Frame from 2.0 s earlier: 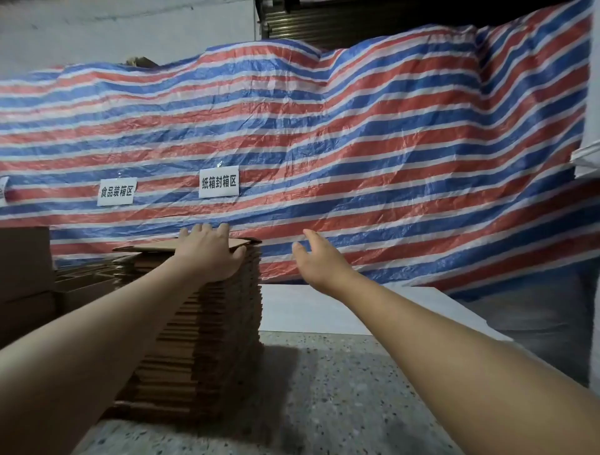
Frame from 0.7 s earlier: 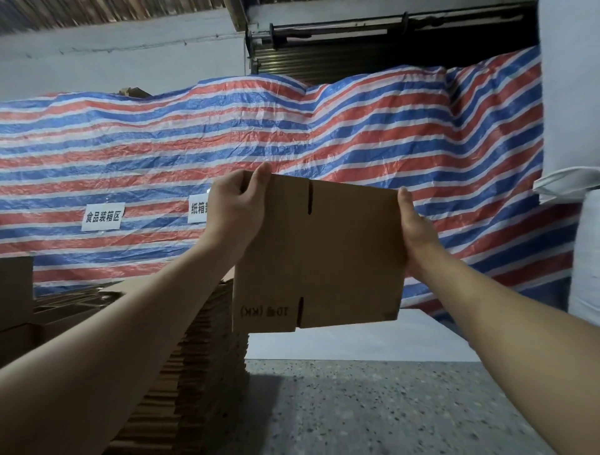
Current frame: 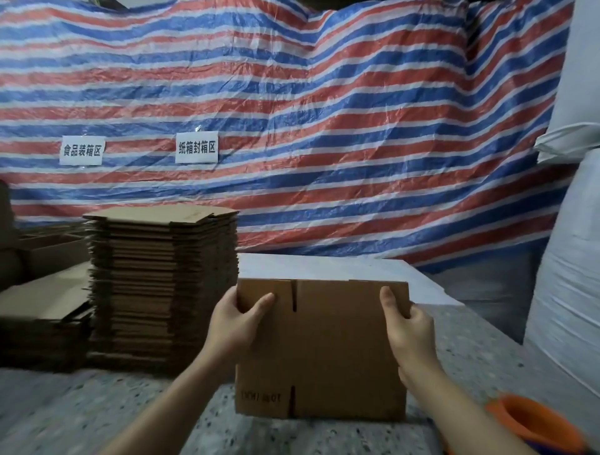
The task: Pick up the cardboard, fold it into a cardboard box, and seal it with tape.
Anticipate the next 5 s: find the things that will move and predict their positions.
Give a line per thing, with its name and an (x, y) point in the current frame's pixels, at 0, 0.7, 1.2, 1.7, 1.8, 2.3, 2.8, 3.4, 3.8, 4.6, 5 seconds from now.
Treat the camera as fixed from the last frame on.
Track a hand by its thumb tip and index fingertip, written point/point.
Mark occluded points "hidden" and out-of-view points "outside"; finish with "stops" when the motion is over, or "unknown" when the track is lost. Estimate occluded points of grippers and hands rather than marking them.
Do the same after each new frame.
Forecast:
brown cardboard box: (322, 349) (330, 355) (331, 356) (341, 360) (343, 360) (337, 359) (337, 359) (337, 360) (337, 360) (336, 367) (336, 371)
left hand: (273, 292)/(262, 289) (275, 292)/(256, 285) (261, 270)/(304, 294) (275, 283)/(304, 296) (279, 282)/(305, 299) (293, 291)/(308, 307) (297, 306)/(293, 296) (298, 302)/(302, 282) (274, 283)/(308, 304) (296, 307)/(283, 272) (297, 306)/(297, 275)
right hand: (387, 286)/(377, 308) (382, 302)/(370, 299) (367, 301)/(365, 289) (402, 302)/(369, 311) (408, 295)/(374, 303) (407, 295)/(367, 302) (414, 291)/(367, 297) (381, 305)/(367, 320) (384, 310)/(371, 324) (379, 304)/(359, 313) (379, 306)/(375, 305)

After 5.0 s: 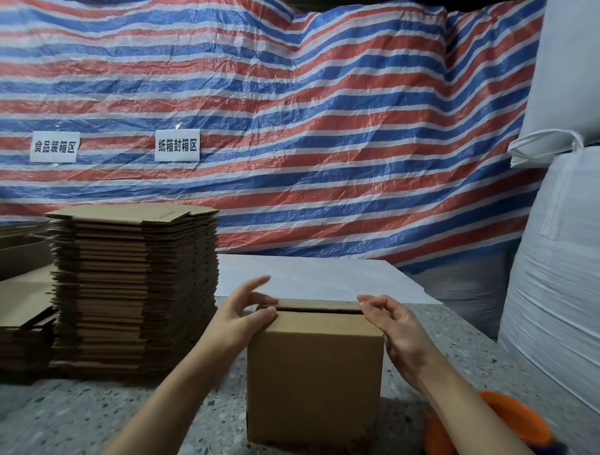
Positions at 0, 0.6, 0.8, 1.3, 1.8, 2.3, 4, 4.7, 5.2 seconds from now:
orange and blue tape dispenser: (502, 424) (502, 424) (502, 424) (487, 444) (466, 411) (353, 264) (370, 279) (356, 283) (355, 285)
left hand: (275, 308)/(276, 275) (343, 313)/(344, 295) (344, 313)/(344, 301) (343, 313)/(343, 304) (345, 313)/(343, 301) (289, 272)/(307, 280) (256, 277)/(255, 275) (240, 297)/(243, 315) (254, 309)/(253, 338)
right hand: (358, 306)/(355, 305) (359, 302)/(355, 311) (363, 300)/(353, 307) (455, 450)/(486, 437) (443, 409)/(479, 414) (335, 216)/(340, 250) (329, 254)/(357, 268) (309, 272)/(343, 278) (306, 274)/(341, 280)

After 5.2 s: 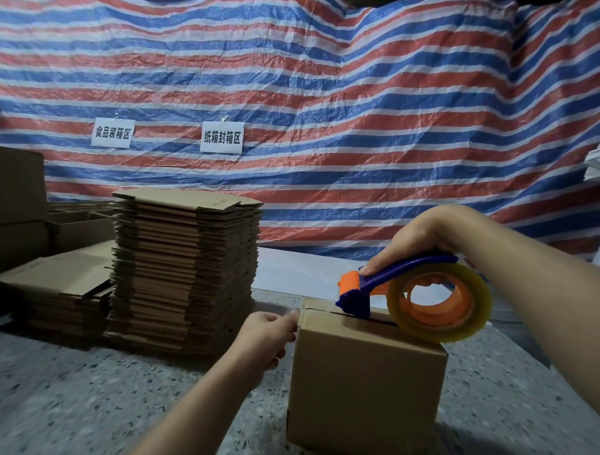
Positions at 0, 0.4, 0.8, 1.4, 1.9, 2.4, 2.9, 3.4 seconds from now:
orange and blue tape dispenser: (419, 295) (417, 296) (417, 295) (422, 292) (523, 316) (518, 330) (570, 338) (538, 364)
left hand: (300, 306)/(296, 336) (284, 292)/(285, 288) (344, 318)/(321, 288) (348, 318)/(327, 290) (348, 320)/(330, 295) (383, 325)/(362, 302) (412, 359)/(380, 314) (481, 373)/(420, 339)
right hand: (360, 276)/(395, 287) (359, 277)/(391, 287) (358, 278)/(390, 289) (365, 274)/(405, 287) (458, 299)/(494, 308) (452, 307)/(484, 320) (499, 310)/(530, 324) (463, 328)/(501, 348)

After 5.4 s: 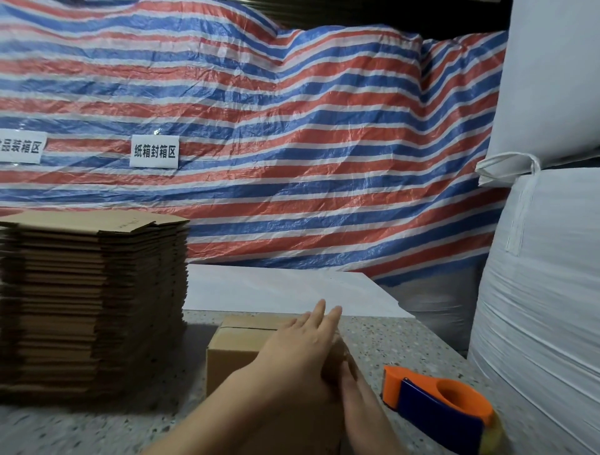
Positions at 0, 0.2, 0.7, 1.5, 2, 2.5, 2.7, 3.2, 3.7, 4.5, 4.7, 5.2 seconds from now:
brown cardboard box: (272, 385) (281, 392) (276, 396) (272, 388) (256, 274) (243, 287) (244, 285) (236, 283) stops
brown cardboard box: (92, 220) (92, 220) (92, 220) (92, 220) (92, 220) (92, 220) (92, 220) (92, 220) (92, 220) (275, 225) (288, 269) (292, 363)
left hand: (335, 374)/(344, 293) (315, 344)/(297, 271) (226, 356)/(227, 329) (214, 350)/(215, 367) (223, 262)/(226, 268) (218, 280)/(217, 285) (219, 274)/(211, 281) (237, 214)/(234, 216) (149, 247)/(143, 243) (201, 132)/(210, 140) (222, 192)/(223, 207) (236, 306)/(229, 305)
right hand: (301, 330)/(303, 322) (339, 342)/(342, 320) (336, 359)/(331, 333) (333, 350)/(326, 371) (287, 255)/(283, 269) (264, 279)/(264, 288) (267, 274)/(273, 284) (280, 233)/(285, 243) (286, 223)/(289, 231) (342, 140)/(333, 162) (344, 190)/(344, 210) (345, 298)/(349, 309)

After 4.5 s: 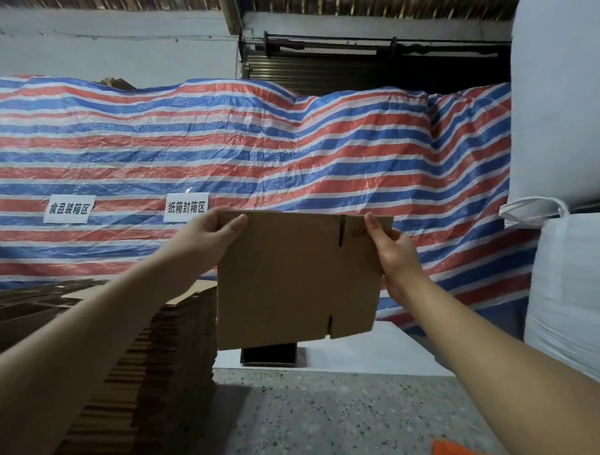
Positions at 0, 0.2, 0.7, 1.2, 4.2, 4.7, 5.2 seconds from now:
brown cardboard box: (302, 279) (316, 323) (325, 430) (327, 428) outside stops
left hand: (245, 213)/(252, 219) (260, 261)/(260, 273) (272, 372)/(264, 369) (274, 372)/(266, 365) (288, 375)/(319, 403) (301, 397)/(296, 374) (308, 393)/(309, 362)
right hand: (369, 210)/(359, 227) (373, 254)/(373, 271) (382, 363)/(386, 374) (386, 366)/(387, 381) (408, 383)/(378, 397) unknown

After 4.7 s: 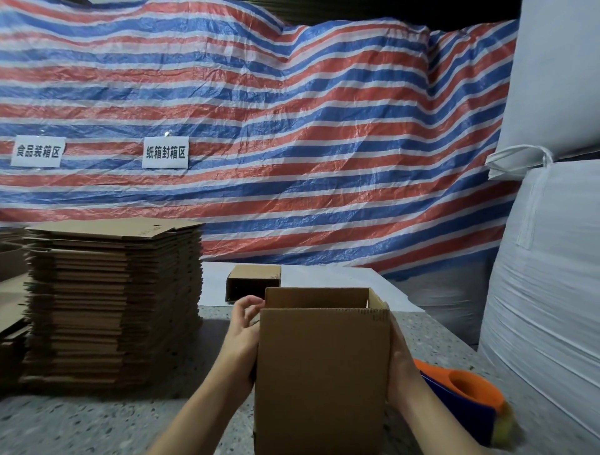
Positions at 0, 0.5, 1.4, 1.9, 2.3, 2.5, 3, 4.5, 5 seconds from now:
brown cardboard box: (322, 377) (321, 376) (324, 374) (322, 383) (321, 384) (321, 384) (322, 387) stops
orange and blue tape dispenser: (467, 402) (467, 402) (467, 402) (467, 402) (467, 402) (467, 402) (467, 402) (438, 396) (425, 363)
left hand: (280, 321)/(275, 302) (287, 318)/(288, 291) (246, 294)/(292, 315) (278, 317)/(278, 311) (275, 315)/(263, 284) (275, 317)/(263, 279) (275, 320)/(280, 327) (365, 337)/(347, 309) (344, 310)/(341, 312)

